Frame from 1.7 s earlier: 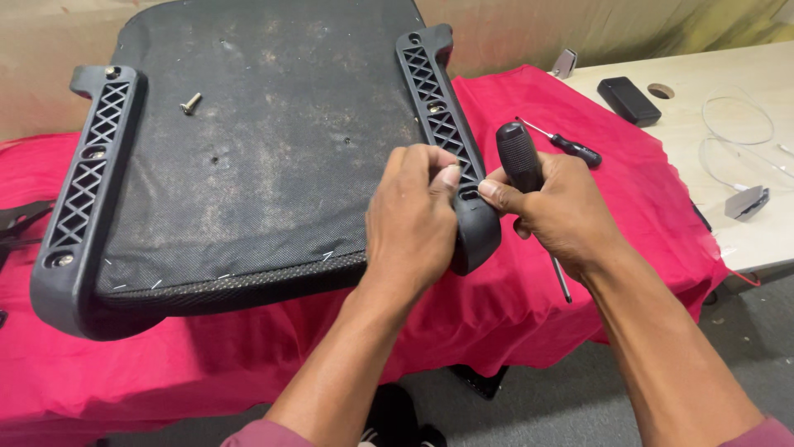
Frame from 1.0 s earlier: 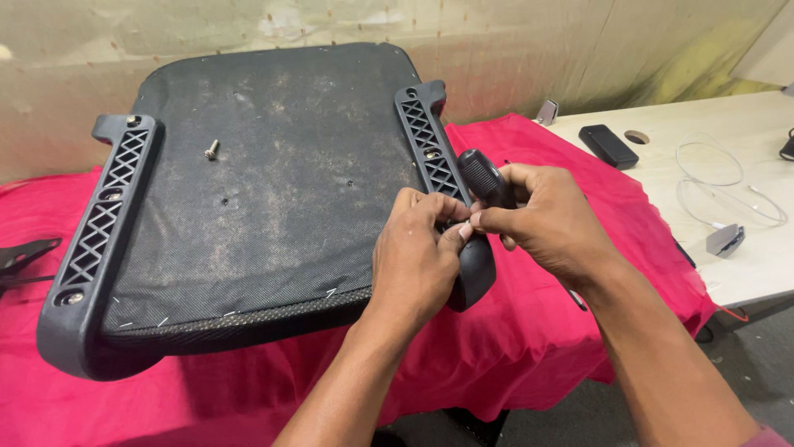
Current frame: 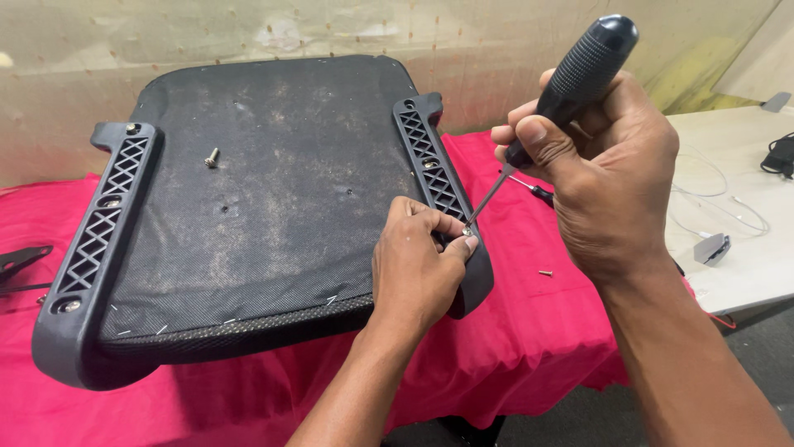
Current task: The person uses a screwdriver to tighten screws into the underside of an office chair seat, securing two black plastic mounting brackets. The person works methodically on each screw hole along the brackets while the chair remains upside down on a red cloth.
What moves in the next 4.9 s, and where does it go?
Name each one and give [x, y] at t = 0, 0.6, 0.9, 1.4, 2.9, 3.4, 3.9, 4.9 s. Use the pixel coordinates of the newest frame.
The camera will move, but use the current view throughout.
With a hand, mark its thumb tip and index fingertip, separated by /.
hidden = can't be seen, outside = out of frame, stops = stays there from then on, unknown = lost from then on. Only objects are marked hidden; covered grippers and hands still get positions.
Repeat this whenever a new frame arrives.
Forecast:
large black-handled screwdriver: [543, 122] [527, 120] [511, 126] [508, 137] [515, 121] [505, 134] [488, 127] [456, 133]
silver screw: [468, 231] [471, 238] [470, 239] [451, 234] [460, 233] [453, 241] stops
left hand: [473, 241]/[462, 237] [478, 251]/[470, 231] [490, 251]/[469, 226] [461, 235]/[453, 230] [472, 239]/[459, 233] [471, 244]/[458, 235] [467, 243]/[455, 237] [464, 240]/[454, 237]
right hand: [524, 112]/[543, 81] [496, 134]/[603, 8] [472, 124]/[553, 8] [496, 103]/[550, 28] [505, 96]/outside [498, 105]/[501, 34] [488, 104]/[490, 13] [437, 95]/[453, 18]

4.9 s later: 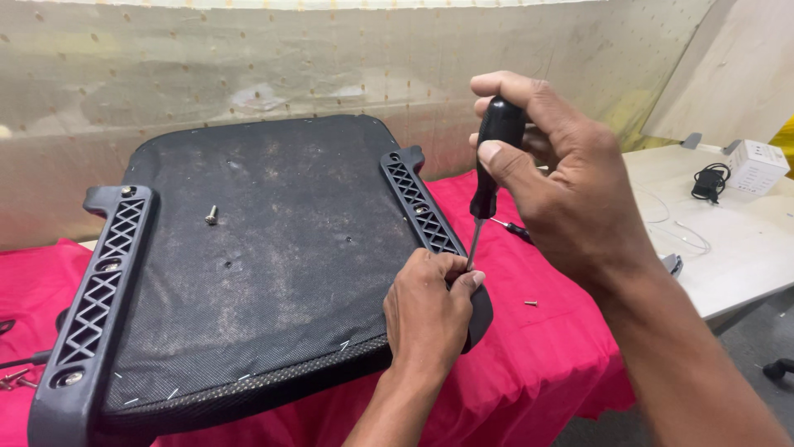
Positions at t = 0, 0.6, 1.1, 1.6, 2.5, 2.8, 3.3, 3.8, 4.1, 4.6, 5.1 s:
large black-handled screwdriver: [489, 178] [488, 190] [497, 181] [501, 184] [502, 190] [505, 189] [503, 191] [498, 192] [504, 190] [521, 190] [519, 190]
right hand: [472, 147]/[482, 87] [474, 174]/[475, 109] [487, 159]/[491, 93] [497, 160]/[495, 99] [476, 152]/[495, 112] [485, 156]/[499, 111] [481, 165]/[491, 108] [470, 167]/[479, 108] [497, 161]/[501, 110] [509, 166]/[524, 109] [526, 160]/[525, 102]

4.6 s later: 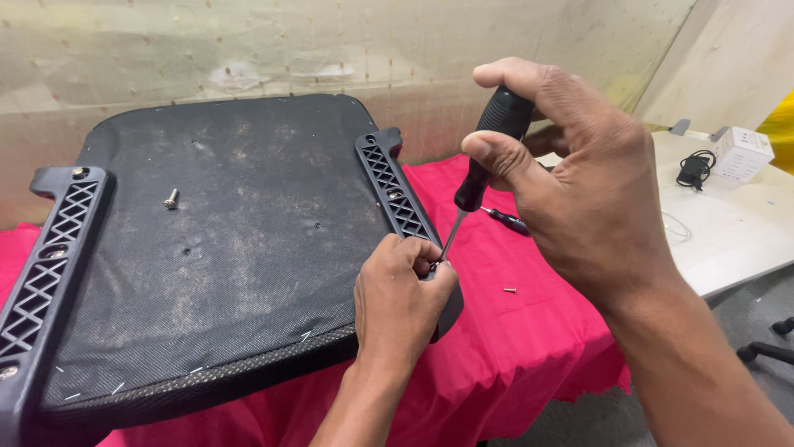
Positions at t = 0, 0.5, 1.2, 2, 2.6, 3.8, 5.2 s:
right hand: [466, 145]/[484, 80] [485, 138]/[485, 72] [443, 137]/[461, 76] [468, 134]/[462, 85] [450, 136]/[454, 78] [460, 130]/[483, 100] [491, 127]/[494, 79]

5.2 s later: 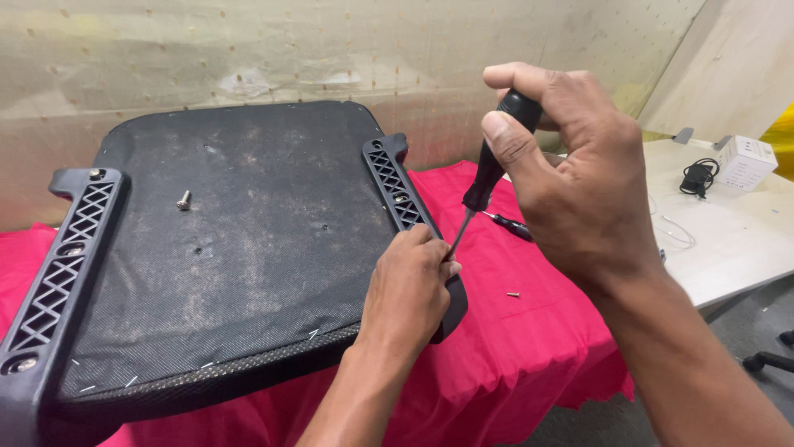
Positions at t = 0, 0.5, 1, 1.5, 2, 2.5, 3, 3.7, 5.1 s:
large black-handled screwdriver: [489, 171] [484, 173] [476, 173] [485, 177] [484, 179] [531, 185] hidden hidden [482, 157]
left hand: [458, 261]/[448, 261] [470, 284]/[438, 257] [444, 269]/[436, 263] [462, 274]/[444, 257] [441, 267]/[441, 252] [491, 319]/[417, 211] [470, 341]/[417, 220] [469, 348]/[411, 217] [448, 271]/[440, 254]
right hand: [493, 127]/[496, 81] [477, 125]/[486, 81] [466, 115]/[470, 73] [457, 130]/[490, 82] [453, 132]/[488, 98] [529, 128]/[563, 88] [437, 202]/[426, 215] [415, 186]/[399, 206] [468, 124]/[492, 78]

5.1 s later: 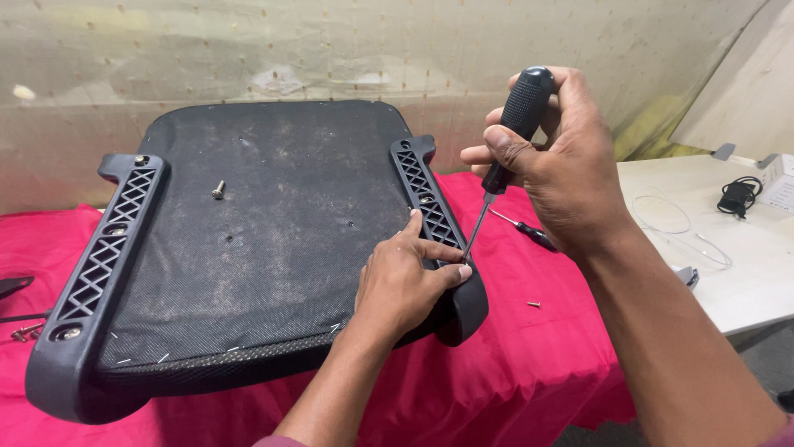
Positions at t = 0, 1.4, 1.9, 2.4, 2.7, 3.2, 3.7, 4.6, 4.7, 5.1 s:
large black-handled screwdriver: [504, 161] [488, 175] [487, 172] [483, 171] [479, 170] [487, 163] [487, 167] [489, 167] [482, 174] [482, 171]
right hand: [492, 129]/[517, 86] [468, 132]/[484, 82] [458, 124]/[479, 76] [458, 126]/[479, 86] [483, 113]/[478, 65] [495, 99]/[489, 63] [492, 116]/[490, 66] [497, 109]/[491, 66] [478, 125]/[480, 81] [499, 114]/[481, 71]

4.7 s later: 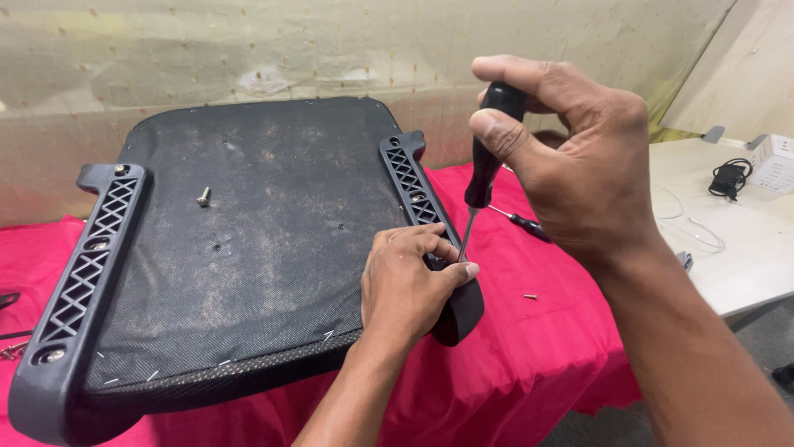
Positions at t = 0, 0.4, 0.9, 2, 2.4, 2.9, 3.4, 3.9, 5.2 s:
large black-handled screwdriver: [484, 171] [484, 167] [472, 168] [490, 174] [497, 179] [506, 176] [501, 173] stops
left hand: [475, 271]/[456, 262] [471, 270]/[455, 269] [464, 274]/[453, 269] [449, 269]/[458, 243] [444, 263]/[451, 239] [463, 236]/[393, 195] [475, 232]/[396, 173] [457, 213]/[392, 160] [465, 280]/[454, 254]
right hand: [479, 119]/[480, 71] [501, 106]/[480, 60] [466, 95]/[459, 68] [488, 107]/[486, 84] [490, 122]/[491, 88] [503, 119]/[508, 82] [507, 118]/[498, 70] [499, 122]/[491, 77] [470, 128]/[482, 84]

